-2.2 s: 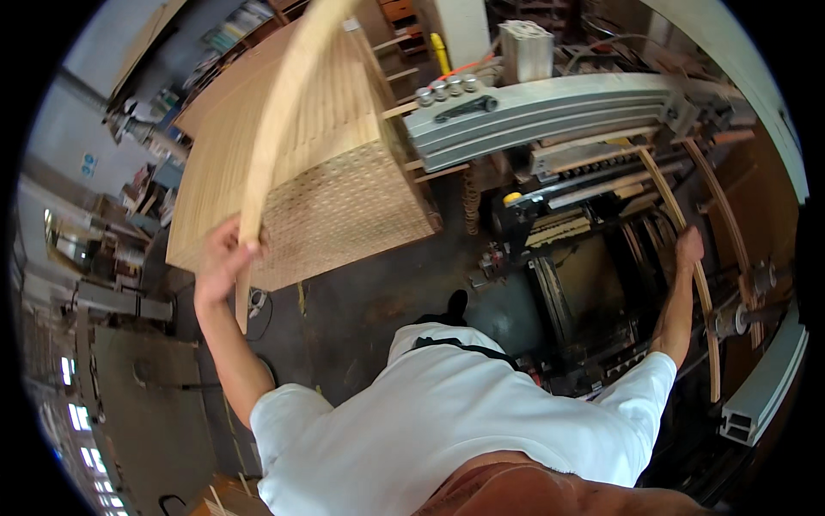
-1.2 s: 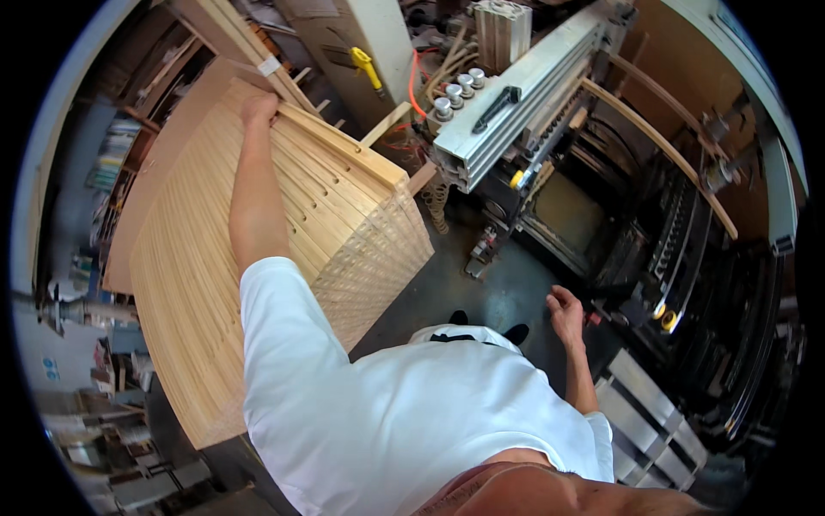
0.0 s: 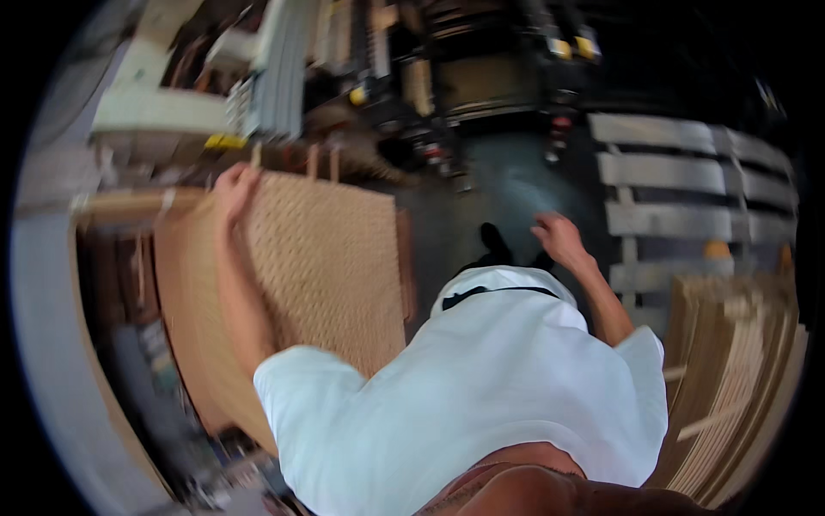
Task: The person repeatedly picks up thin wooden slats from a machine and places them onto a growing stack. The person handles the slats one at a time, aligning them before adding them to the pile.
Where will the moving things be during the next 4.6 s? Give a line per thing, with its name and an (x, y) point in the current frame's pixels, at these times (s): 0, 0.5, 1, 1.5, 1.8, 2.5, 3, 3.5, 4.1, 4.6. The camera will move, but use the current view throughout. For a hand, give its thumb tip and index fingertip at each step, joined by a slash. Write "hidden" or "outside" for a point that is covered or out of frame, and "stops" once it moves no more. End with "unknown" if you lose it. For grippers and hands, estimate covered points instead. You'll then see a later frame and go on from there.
curved wooden slat: outside outside outside outside outside (446, 99) (431, 122) (298, 180) (236, 302) (229, 246)
curved wooden slat: hidden hidden (720, 459) (793, 267) (662, 64) outside outside outside outside outside
left hand: (255, 172)/(256, 175) (466, 133)/(466, 112) (551, 178)/(554, 163) outside outside (485, 103)/(478, 94) (449, 139)/(433, 136) (337, 227)/(322, 233) (178, 286)/(197, 291) (198, 238)/(204, 248)
right hand: (536, 231)/(536, 219) (731, 330)/(747, 324) (731, 442)/(737, 445) unknown

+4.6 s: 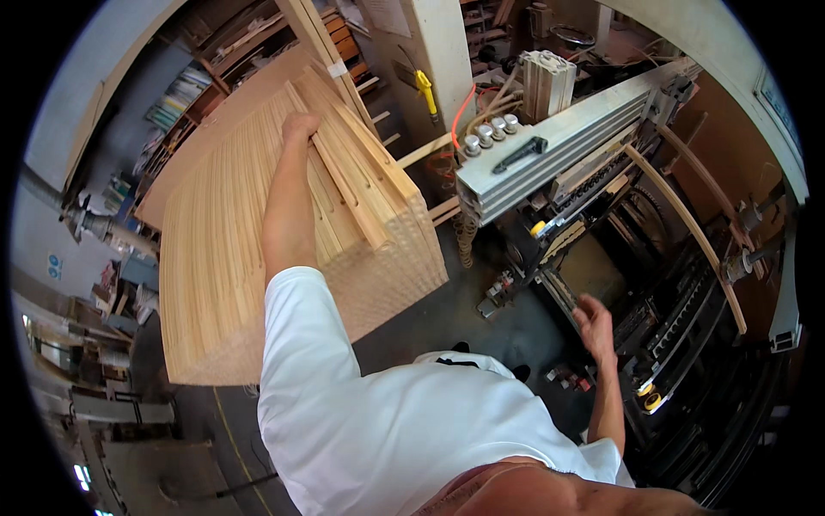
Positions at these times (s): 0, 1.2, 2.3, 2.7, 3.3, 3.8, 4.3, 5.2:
curved wooden slat: (696, 228) (696, 228) (696, 228) (688, 242) (593, 341) (575, 343) (540, 321) (246, 243)
curved wooden slat: hidden hidden outside (678, 453) (688, 265) (695, 242) (695, 239) (698, 233)
left hand: (315, 113)/(308, 122) (662, 302)/(696, 279) (667, 276)/(674, 260) (685, 257)/(691, 238) (591, 361)/(596, 348) (561, 357)/(562, 337) (501, 345)/(501, 323) (237, 200)/(245, 204)
right hand: (576, 311)/(582, 297) outside unknown

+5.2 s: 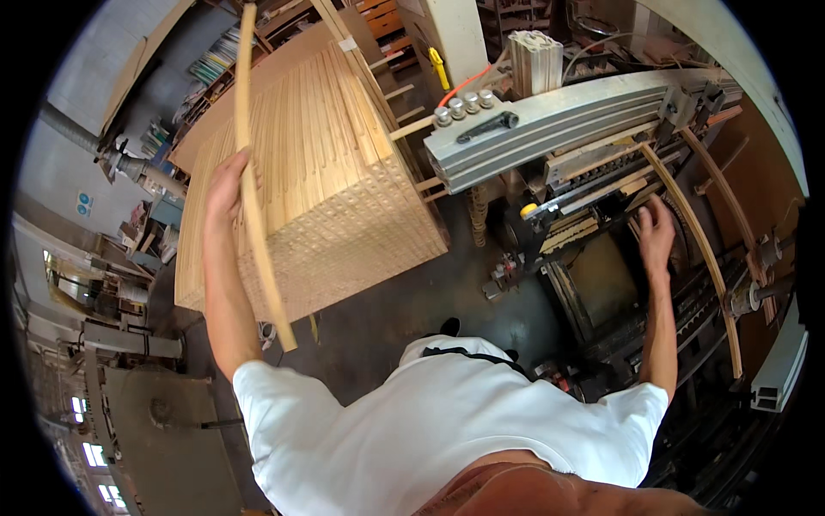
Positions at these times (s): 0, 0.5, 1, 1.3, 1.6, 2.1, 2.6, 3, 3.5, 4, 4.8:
curved wooden slat: (249, 187) (344, 109) hidden hidden hidden hidden hidden hidden hidden hidden hidden
curved wooden slat: (708, 252) (708, 252) (708, 252) (708, 252) (708, 252) (708, 252) (707, 252) (668, 276) (568, 328) (545, 319) (356, 238)
curved wooden slat: hidden hidden hidden hidden hidden outside outside (663, 437) (697, 278) (707, 262) (705, 250)
left hand: (246, 151)/(255, 155) (341, 79)/(334, 91) (347, 53)/(343, 51) (501, 22)/outside (601, 396)/(620, 386) (604, 364)/(613, 354) (681, 263)/(694, 242) (667, 297)/(674, 288) (568, 351)/(583, 343) (541, 337)/(551, 318) (314, 290)/(312, 265)
right hand: (645, 210)/(652, 197) (556, 305)/(566, 293) (548, 362)/(564, 345) outside outside outside outside (647, 460)/(676, 431) (686, 259)/(690, 240) (697, 237)/(699, 231) (700, 231)/(701, 225)

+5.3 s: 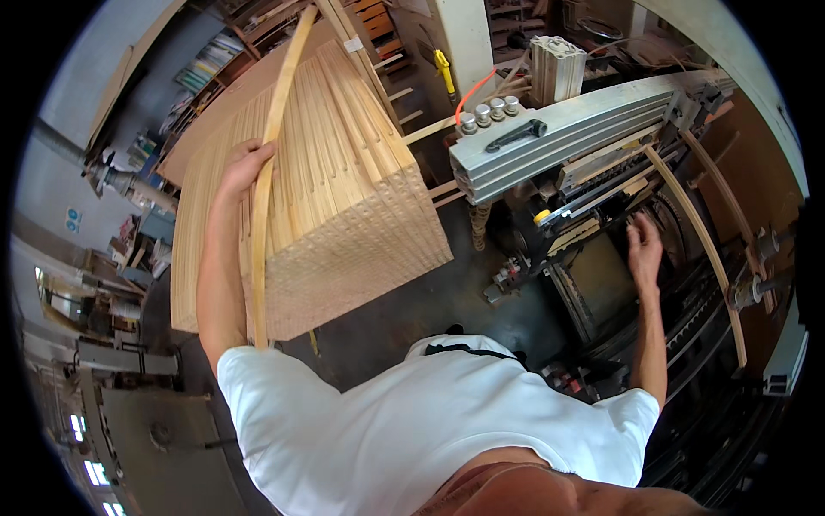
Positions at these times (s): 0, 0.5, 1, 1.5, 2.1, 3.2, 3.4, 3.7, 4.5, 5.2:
curved wooden slat: (266, 168) (295, 153) (329, 124) hidden hidden hidden hidden hidden hidden hidden
curved wooden slat: (712, 248) (712, 248) (712, 248) (712, 248) (712, 248) (669, 288) (602, 326) (569, 336) (509, 315) (210, 229)
curved wooden slat: hidden hidden hidden hidden outside (671, 448) (698, 369) (699, 284) (712, 256) (709, 249)
left hand: (274, 145)/(276, 154) (305, 95)/(297, 103) (328, 72)/(325, 85) (517, 35)/(539, 13) (564, 414)/(571, 412) (670, 307)/(676, 294) (610, 360)/(621, 348) (573, 365)/(584, 353) (481, 336)/(484, 315) (216, 242)/(226, 235)
right hand: (631, 229)/(637, 216) (557, 310)/(566, 302) (529, 371)/(538, 363) (544, 498)/(560, 492) outside (669, 455)/(690, 434) (694, 361)/(705, 336) (687, 259)/(687, 239) (698, 232)/(698, 228) (700, 224)/(705, 220)

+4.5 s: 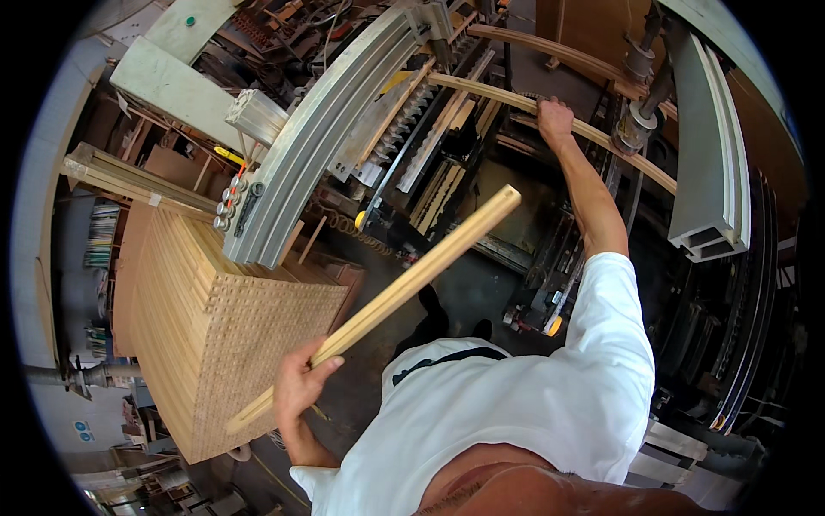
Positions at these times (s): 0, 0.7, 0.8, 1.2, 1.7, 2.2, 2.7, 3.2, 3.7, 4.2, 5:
curved wooden slat: (348, 335) (147, 391) (161, 387) (184, 297) (199, 255) hidden hidden hidden hidden hidden hidden
curved wooden slat: (570, 123) (563, 118) (561, 119) (566, 123) (566, 123) (566, 123) (566, 123) (566, 123) (556, 115) (515, 208) (406, 333)
curved wooden slat: hidden hidden hidden hidden hidden hidden outside outside (601, 487) (610, 265) (573, 126)
left hand: (338, 363)/(332, 345) (156, 396)/(162, 387) (144, 371)/(153, 367) (159, 268)/(159, 277) (175, 219)/(178, 227) (211, 296)/(203, 266) (503, 398)/(512, 388) (499, 285)/(503, 269) (546, 132)/(549, 102) (534, 229)/(536, 212) (425, 350)/(427, 329)
right hand: (543, 110)/(543, 107) (541, 101)/(545, 93) (521, 102)/(527, 88) (447, 214)/(448, 197) (467, 317)/(473, 300) (550, 476)/(566, 464) outside outside (576, 508)/(598, 488) (605, 280)/(601, 243) (549, 114)/(551, 106)

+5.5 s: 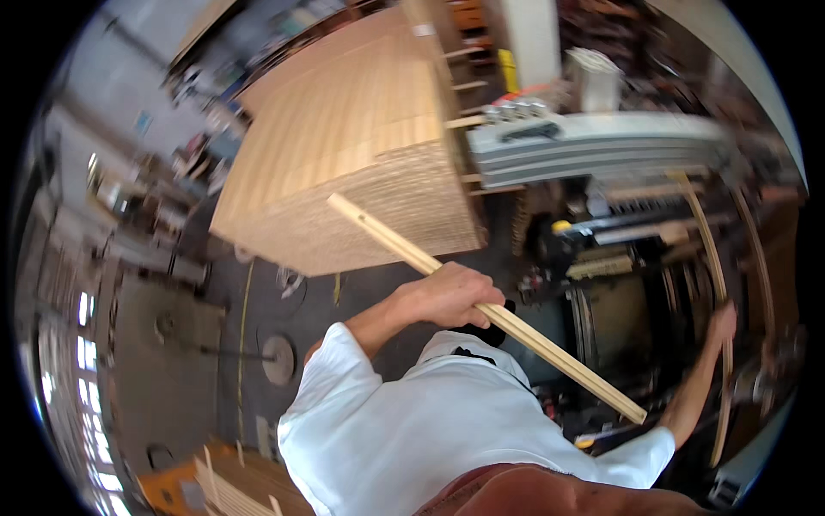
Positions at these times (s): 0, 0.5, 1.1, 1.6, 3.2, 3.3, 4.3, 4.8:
curved wooden slat: (470, 299) (311, 240) (321, 127) (381, 104) hidden hidden hidden hidden
curved wooden slat: (724, 310) (732, 295) (724, 316) (724, 316) (724, 316) (724, 316) (566, 353) (509, 333)
curved wooden slat: hidden hidden hidden hidden outside outside (696, 356) (721, 329)
left hand: (480, 327)/(491, 309) (324, 254)/(326, 233) (324, 95)/(320, 104) (387, 70)/(379, 78) (634, 350)/(643, 337) (643, 343)/(653, 329) (560, 385)/(573, 380) (499, 349)/(511, 332)
right hand: (719, 294)/(721, 295) (726, 285)/(732, 284) (592, 245)/(599, 235) (556, 348)/(567, 344) outside outside (691, 350)/(702, 329) (719, 314)/(721, 310)

